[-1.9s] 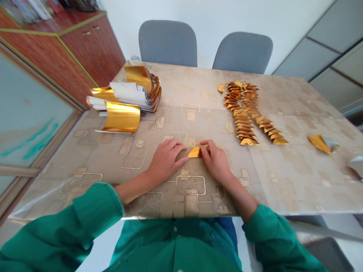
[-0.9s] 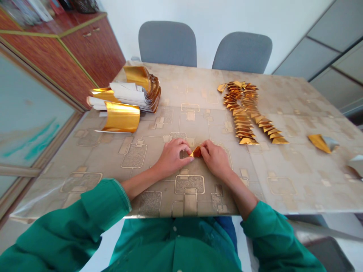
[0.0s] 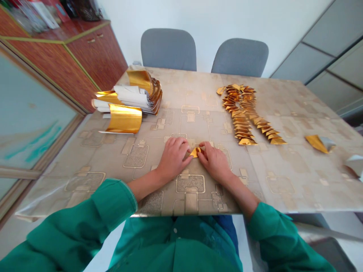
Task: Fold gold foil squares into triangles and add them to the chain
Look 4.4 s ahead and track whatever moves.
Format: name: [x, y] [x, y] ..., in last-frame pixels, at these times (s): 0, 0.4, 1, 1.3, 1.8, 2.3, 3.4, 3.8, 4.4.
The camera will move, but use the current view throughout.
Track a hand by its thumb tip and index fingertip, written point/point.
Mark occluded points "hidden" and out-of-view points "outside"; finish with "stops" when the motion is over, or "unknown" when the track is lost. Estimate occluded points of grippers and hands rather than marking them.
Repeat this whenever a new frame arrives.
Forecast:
folded gold foil triangle: [195, 153] [198, 152] [197, 151] [196, 151] [196, 150] [196, 151] [200, 142] [195, 141] [196, 139]
left hand: [192, 155]/[189, 154] [193, 159]/[196, 157] [189, 161]/[197, 158] [189, 161]/[195, 158] [187, 161]/[194, 158] [185, 162]/[190, 157] [194, 145]/[196, 137] [197, 146]/[192, 140] [196, 142]/[189, 142]
right hand: [199, 152]/[199, 147] [204, 152]/[202, 147] [204, 153]/[203, 150] [203, 152]/[203, 150] [200, 150]/[202, 150] [198, 152]/[202, 149] [206, 147]/[209, 147] [201, 148]/[205, 148] [199, 141]/[202, 136]

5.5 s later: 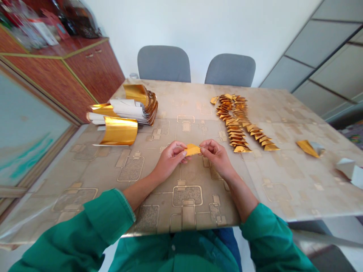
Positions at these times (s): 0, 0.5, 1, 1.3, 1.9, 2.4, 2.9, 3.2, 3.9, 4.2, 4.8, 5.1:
left hand: [191, 152]/[185, 149] [189, 156]/[191, 150] [186, 152]/[188, 150] [185, 153]/[187, 152] [182, 151]/[189, 148] [187, 154]/[190, 153] [186, 153]/[190, 153] [185, 153]/[188, 152] [186, 153]/[188, 155] [184, 151]/[186, 152] [186, 151]/[187, 152] [187, 152]/[191, 148]
right hand: [200, 148]/[201, 147] [197, 151]/[196, 149] [195, 154]/[197, 153] [195, 154]/[194, 156] [194, 154]/[188, 153] [193, 154]/[190, 155] [195, 153]/[192, 156] [196, 153]/[193, 156] [194, 153]/[193, 155] [198, 151]/[194, 153] [197, 152]/[194, 151] [198, 152]/[193, 150]

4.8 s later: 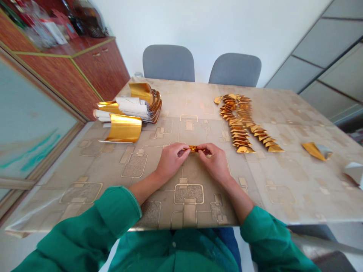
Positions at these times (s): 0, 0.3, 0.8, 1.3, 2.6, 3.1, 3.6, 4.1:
folded gold foil triangle: [194, 149] [195, 147] [193, 150] [190, 152] [192, 151] [202, 146] [285, 156] [282, 154]
left hand: [189, 150]/[190, 151] [190, 150]/[194, 147] [189, 151]/[190, 149] [187, 152]/[191, 152] [189, 152]/[194, 149] [192, 151]/[193, 143] [188, 152]/[193, 146] [189, 153]/[193, 148]
right hand: [200, 151]/[197, 150] [201, 151]/[196, 149] [202, 153]/[196, 151] [195, 154]/[192, 154] [196, 152]/[194, 150] [211, 146]/[208, 146] [287, 156]/[289, 155] [287, 155]/[287, 155]

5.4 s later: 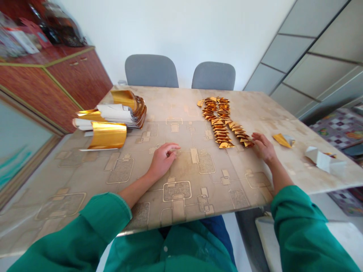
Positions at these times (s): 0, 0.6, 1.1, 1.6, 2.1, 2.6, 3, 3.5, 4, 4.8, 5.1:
gold foil sheet with white back: [124, 97] [124, 97] [124, 97] [124, 97] [124, 97] [122, 98] [117, 96] [179, 149] [179, 152] stops
left hand: [174, 154]/[180, 149] [174, 153]/[180, 149] [158, 135]/[162, 131] [111, 110]/[114, 97] [113, 107]/[122, 107] [112, 102]/[114, 103] [119, 94]/[114, 89] [172, 132]/[171, 133] [171, 140]/[173, 134] [175, 162]/[177, 165] [176, 161]/[177, 159]
right hand: [254, 141]/[251, 135] [250, 129]/[245, 129] [250, 124]/[243, 127] [256, 131]/[251, 131] [249, 132]/[250, 127] [216, 134]/[214, 130] [204, 140]/[200, 138] [200, 141]/[193, 131] [187, 155]/[184, 151] [190, 161]/[182, 158] [185, 153]/[188, 160]

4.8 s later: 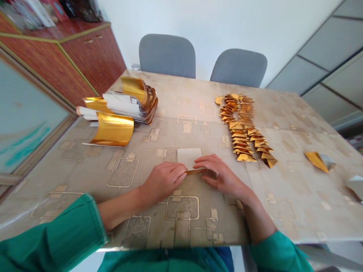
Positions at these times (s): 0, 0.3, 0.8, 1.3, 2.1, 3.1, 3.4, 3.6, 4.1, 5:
left hand: [184, 173]/[185, 174] [186, 171]/[187, 167] [184, 166]/[187, 158] [197, 197]/[200, 169] [196, 201]/[198, 171] [191, 198]/[197, 173] [177, 194]/[187, 175] [182, 189]/[187, 176] [189, 174]/[190, 172] [186, 174]/[185, 170]
right hand: [202, 174]/[193, 168] [197, 163]/[199, 170] [200, 159]/[204, 167] [199, 158]/[204, 164] [201, 158]/[203, 161] [201, 164]/[201, 161] [202, 163]/[200, 160] [202, 163]/[200, 160] [208, 167]/[204, 163] [197, 169]/[196, 171]

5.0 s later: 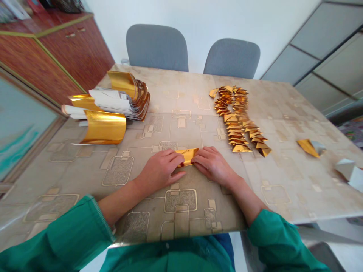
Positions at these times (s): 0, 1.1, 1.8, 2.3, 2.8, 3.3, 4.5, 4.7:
left hand: [183, 168]/[182, 165] [180, 160]/[182, 157] [187, 169]/[191, 159] [192, 186]/[191, 161] [191, 186]/[191, 162] [185, 185]/[190, 162] [182, 162]/[185, 152] [181, 163]/[185, 161]
right hand: [193, 162]/[193, 165] [195, 154]/[195, 156] [194, 153]/[198, 157] [194, 153]/[199, 157] [193, 154]/[195, 150] [197, 157]/[197, 155] [201, 158]/[198, 152] [206, 153]/[202, 150]

